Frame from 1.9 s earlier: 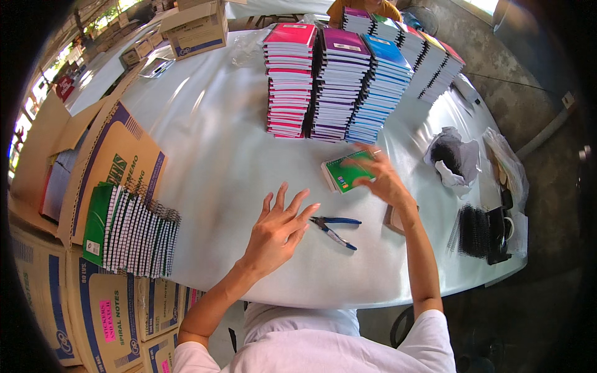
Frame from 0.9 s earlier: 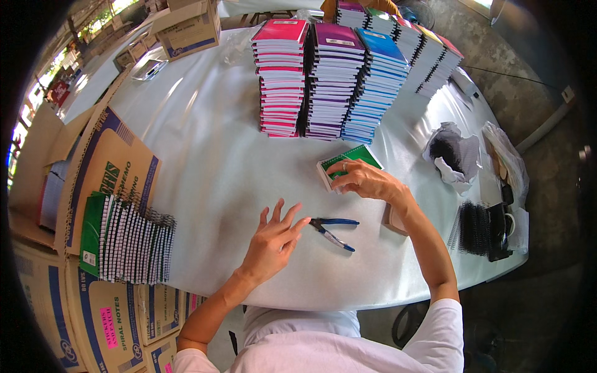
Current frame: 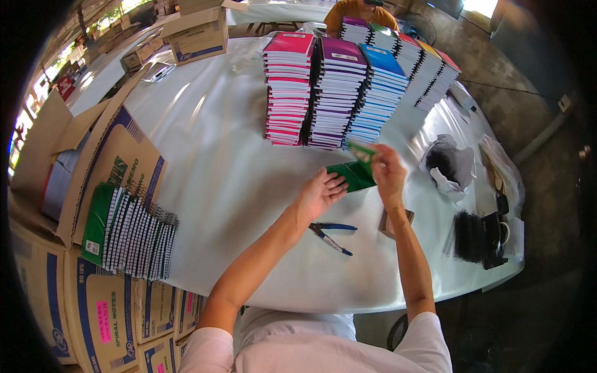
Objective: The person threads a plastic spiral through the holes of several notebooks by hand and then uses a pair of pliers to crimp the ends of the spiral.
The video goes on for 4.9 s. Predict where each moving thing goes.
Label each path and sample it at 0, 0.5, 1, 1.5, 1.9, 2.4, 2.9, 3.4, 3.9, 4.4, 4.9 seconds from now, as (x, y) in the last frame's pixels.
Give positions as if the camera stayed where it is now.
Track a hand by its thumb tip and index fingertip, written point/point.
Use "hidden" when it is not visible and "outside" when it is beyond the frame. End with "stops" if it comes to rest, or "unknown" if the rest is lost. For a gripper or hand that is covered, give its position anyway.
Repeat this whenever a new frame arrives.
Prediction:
green notebook: (364, 155) (305, 236) (306, 243) (299, 245) (296, 245) (290, 243) (288, 241) (288, 241) (285, 246) (282, 245) (278, 241)
black plastic spiral: hidden hidden hidden (457, 222) (372, 236) (334, 239) (331, 243) (341, 238) (347, 248) (337, 262) (315, 244)
brown leather pad: (394, 223) (394, 223) (394, 223) (394, 223) (394, 223) (394, 223) (394, 223) (394, 223) (394, 223) (400, 219) (307, 232)
left hand: (327, 162)/(342, 173) (293, 240)/(304, 214) (314, 251)/(316, 209) (305, 252)/(315, 223) (307, 251)/(317, 226) (308, 247)/(318, 220) (308, 247)/(314, 219) (310, 243)/(314, 217) (319, 251)/(327, 225) (309, 261)/(323, 225) (297, 251)/(301, 202)
right hand: (377, 161)/(381, 146) (324, 239)/(339, 214) (302, 255)/(307, 238) (454, 222)/(459, 222) (366, 234)/(364, 225) (332, 245)/(326, 235) (331, 249)/(325, 242) (325, 245)/(327, 235) (322, 253)/(324, 241) (395, 243)/(390, 218) (328, 238)/(313, 232)

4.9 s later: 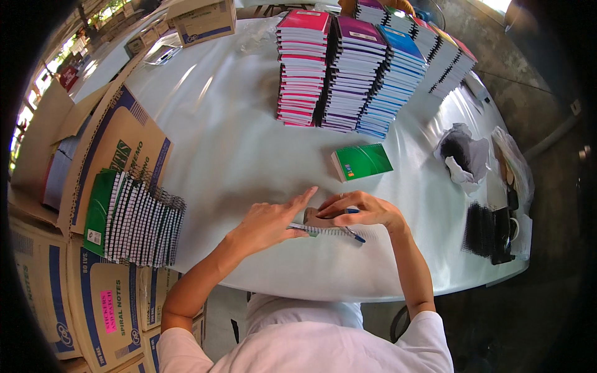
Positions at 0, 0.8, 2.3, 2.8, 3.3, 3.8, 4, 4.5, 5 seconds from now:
green notebook: (287, 227) (286, 223) (281, 194) (285, 191) (194, 173) (104, 198) (101, 203) (105, 236) (97, 206)
black plastic spiral: (326, 230) (302, 225) (287, 196) (290, 193) (202, 179) (100, 198) (99, 201) (108, 210) (108, 211)
blue-handled pliers: (345, 223) (345, 223) (336, 214) (294, 230) (335, 218) (351, 216) stops
brown leather pad: (319, 218) (304, 217) (401, 215) stops
left hand: (307, 237)/(311, 186) (289, 230)/(284, 177) (284, 220)/(274, 188) (275, 221)/(277, 188) (203, 220)/(187, 172) (105, 224)/(97, 216) (95, 237)/(86, 207) (95, 234)/(99, 227) (121, 285)/(115, 251)
right hand: (340, 225)/(324, 217) (321, 220)/(307, 213) (345, 229)/(346, 205) (302, 244)/(290, 227) (333, 224)/(324, 210) (245, 210)/(226, 195) (135, 183)/(121, 158) (116, 236)/(101, 226) (381, 154)/(392, 157)

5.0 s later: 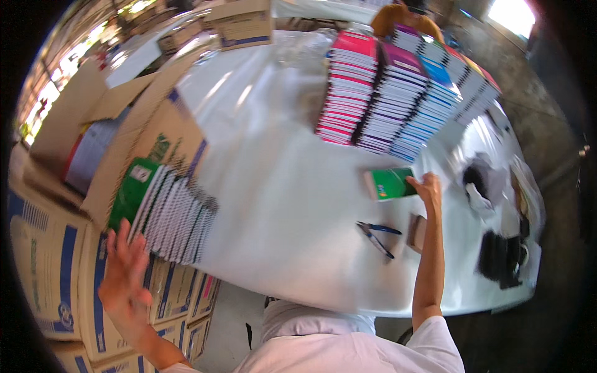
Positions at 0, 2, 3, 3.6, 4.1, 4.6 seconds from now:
green notebook: (393, 183) (396, 182) (393, 170) (359, 230) (332, 236) (338, 254)
left hand: (155, 277)/(152, 242) (351, 212)/(360, 185) (376, 199)/(367, 174) (338, 232)/(346, 207) (341, 242)/(337, 195) (336, 259)/(354, 239)
right hand: (407, 178)/(416, 181) (382, 197)/(373, 189) (400, 175)/(398, 161) (374, 234)/(395, 215) (343, 249)/(350, 235) (480, 234)/(487, 234)

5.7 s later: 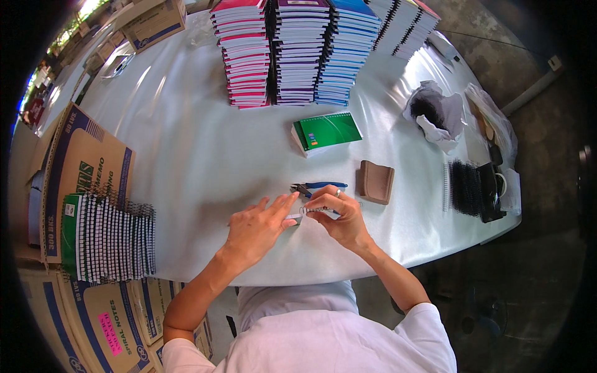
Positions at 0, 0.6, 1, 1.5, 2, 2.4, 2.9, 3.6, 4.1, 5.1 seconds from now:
green notebook: (275, 220) (267, 223) (258, 229) (261, 226) (259, 220) (242, 222) (253, 219) (259, 221) (247, 199) (233, 187)
black plastic spiral: (322, 210) (326, 214) (335, 231) (309, 221) (311, 221) (295, 220) (279, 217) (272, 216) (254, 196) (248, 184)
blue-handled pliers: (315, 189) (315, 189) (315, 189) (315, 189) (315, 189) (315, 189) (315, 189) (315, 189) (315, 189) (262, 230)
brown leather pad: (376, 182) (376, 182) (376, 182) (297, 213) (290, 204) (273, 203) (260, 206) (231, 214) (372, 174) (370, 177)
left hand: (292, 224)/(294, 193) (291, 225)/(295, 191) (303, 242)/(309, 210) (283, 237)/(274, 181) (281, 227)/(270, 172) (268, 224)/(258, 174) (260, 225)/(226, 175) (257, 219)/(217, 177) (249, 213)/(247, 187) (245, 210)/(232, 180)
right hand: (311, 216)/(309, 208) (314, 220)/(312, 210) (343, 219)/(338, 201) (316, 216)/(300, 208) (306, 208)/(290, 202) (292, 208)/(283, 200) (288, 202)/(274, 205) (266, 204)/(260, 202) (365, 186)/(365, 166) (268, 240)/(257, 225)

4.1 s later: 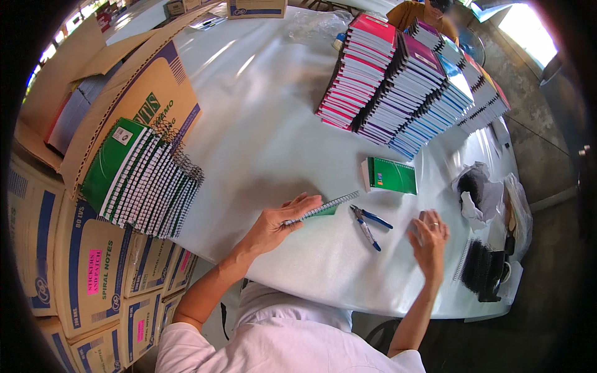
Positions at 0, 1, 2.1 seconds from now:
green notebook: (315, 210) (311, 194) (111, 151)
black plastic spiral: (320, 209) (323, 197) (128, 153)
blue-handled pliers: (368, 222) (321, 242) (360, 227)
left hand: (307, 222)/(315, 197) (305, 217)/(311, 187) (148, 225)/(137, 185)
right hand: (404, 236)/(411, 219) (319, 253)/(316, 237) (380, 195)/(370, 178)

